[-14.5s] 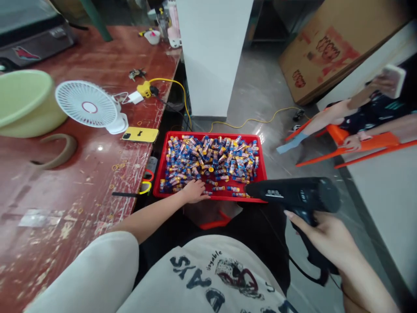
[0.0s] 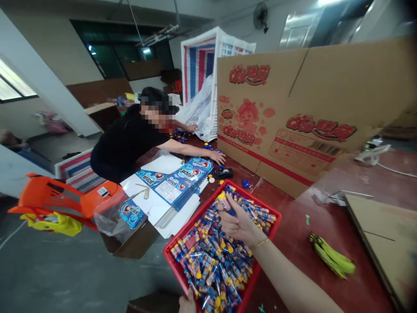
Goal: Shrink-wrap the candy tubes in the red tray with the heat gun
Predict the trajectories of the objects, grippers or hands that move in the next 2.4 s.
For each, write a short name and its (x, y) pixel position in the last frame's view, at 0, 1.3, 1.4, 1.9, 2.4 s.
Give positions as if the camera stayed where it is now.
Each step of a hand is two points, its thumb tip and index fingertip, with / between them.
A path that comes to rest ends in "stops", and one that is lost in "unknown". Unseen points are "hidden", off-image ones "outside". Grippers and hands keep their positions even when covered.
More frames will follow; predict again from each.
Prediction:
red tray of candy tubes: (222, 248) (227, 301) stops

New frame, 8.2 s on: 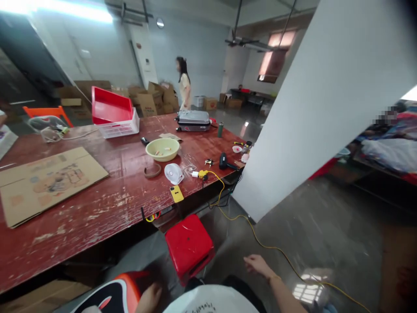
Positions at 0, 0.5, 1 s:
left hand: (170, 269)/(172, 272) (203, 185)/(204, 179) (203, 179)/(204, 174)
right hand: (245, 255)/(247, 262) (208, 180)/(208, 182) (205, 180)/(206, 182)

